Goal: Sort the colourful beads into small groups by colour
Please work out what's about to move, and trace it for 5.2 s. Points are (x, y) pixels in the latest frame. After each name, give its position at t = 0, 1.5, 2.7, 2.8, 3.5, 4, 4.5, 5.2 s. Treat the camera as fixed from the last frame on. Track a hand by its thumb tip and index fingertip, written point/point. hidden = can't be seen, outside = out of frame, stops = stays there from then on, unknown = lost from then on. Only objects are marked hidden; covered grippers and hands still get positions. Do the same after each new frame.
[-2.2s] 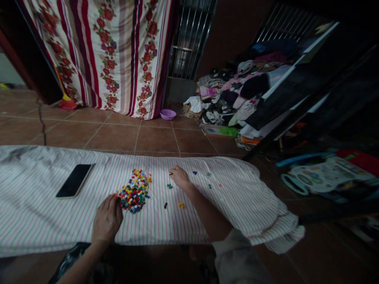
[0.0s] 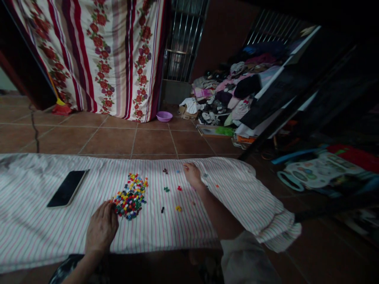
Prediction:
right hand: (186, 168)/(183, 166) (190, 172)/(187, 170) (205, 177)/(202, 174) (204, 175)/(201, 173) (200, 170)/(198, 168) (201, 171)/(197, 169) (204, 173)/(197, 170) (215, 173)/(210, 168)

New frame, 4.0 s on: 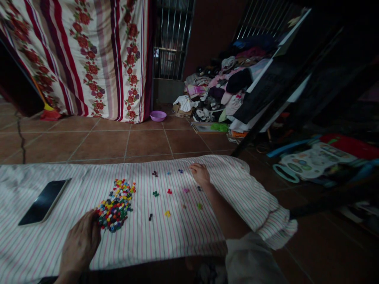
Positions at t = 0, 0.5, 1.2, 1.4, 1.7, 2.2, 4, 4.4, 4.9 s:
left hand: (97, 226)/(97, 213) (97, 226)/(98, 214) (98, 227)/(98, 213) (98, 227)/(98, 213) (97, 227)/(98, 214) (97, 227)/(97, 213) (87, 234)/(93, 213) (94, 229)/(88, 211) (95, 231)/(94, 213)
right hand: (193, 171)/(188, 169) (195, 173)/(189, 171) (207, 172)/(203, 167) (207, 172)/(203, 166) (204, 172)/(200, 169) (210, 170)/(205, 167) (70, 257)/(64, 252) (143, 205)/(141, 196) (175, 191)/(172, 185)

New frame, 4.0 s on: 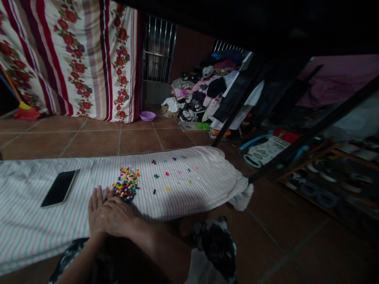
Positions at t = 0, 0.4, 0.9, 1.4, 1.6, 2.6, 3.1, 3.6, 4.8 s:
left hand: (109, 205)/(110, 191) (113, 202)/(107, 188) (114, 203)/(111, 191) (114, 204)/(113, 196) (113, 204)/(113, 196) (113, 204)/(112, 204) stops
right hand: (100, 220)/(92, 218) (150, 182)/(147, 176) (172, 174)/(169, 170) (180, 174)/(178, 171) (183, 173)/(180, 168) (191, 170)/(187, 166) (198, 170)/(196, 168) (197, 168)/(193, 167) (202, 177)/(198, 175)

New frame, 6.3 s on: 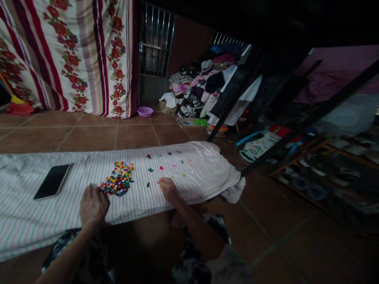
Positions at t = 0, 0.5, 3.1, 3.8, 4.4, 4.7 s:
right hand: (162, 186)/(156, 184) (174, 177)/(170, 175) (196, 174)/(191, 171) (153, 187)/(150, 187) (128, 193)/(123, 192) (128, 194)/(123, 193)

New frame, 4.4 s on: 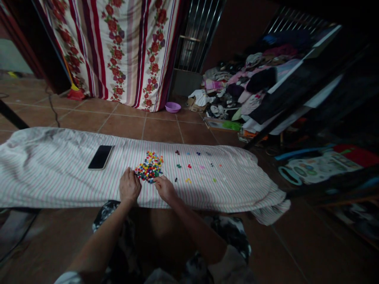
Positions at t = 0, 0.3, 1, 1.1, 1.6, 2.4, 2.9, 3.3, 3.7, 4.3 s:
dark green bead: hidden hidden (157, 180) (161, 178) (184, 165) (179, 165) stops
right hand: (157, 183)/(152, 181) (157, 184)/(152, 182) (159, 183)/(156, 181) (163, 180)/(160, 177) (186, 167)/(182, 165) (182, 167)/(176, 164) (181, 167)/(176, 163) (162, 173)/(158, 172) stops

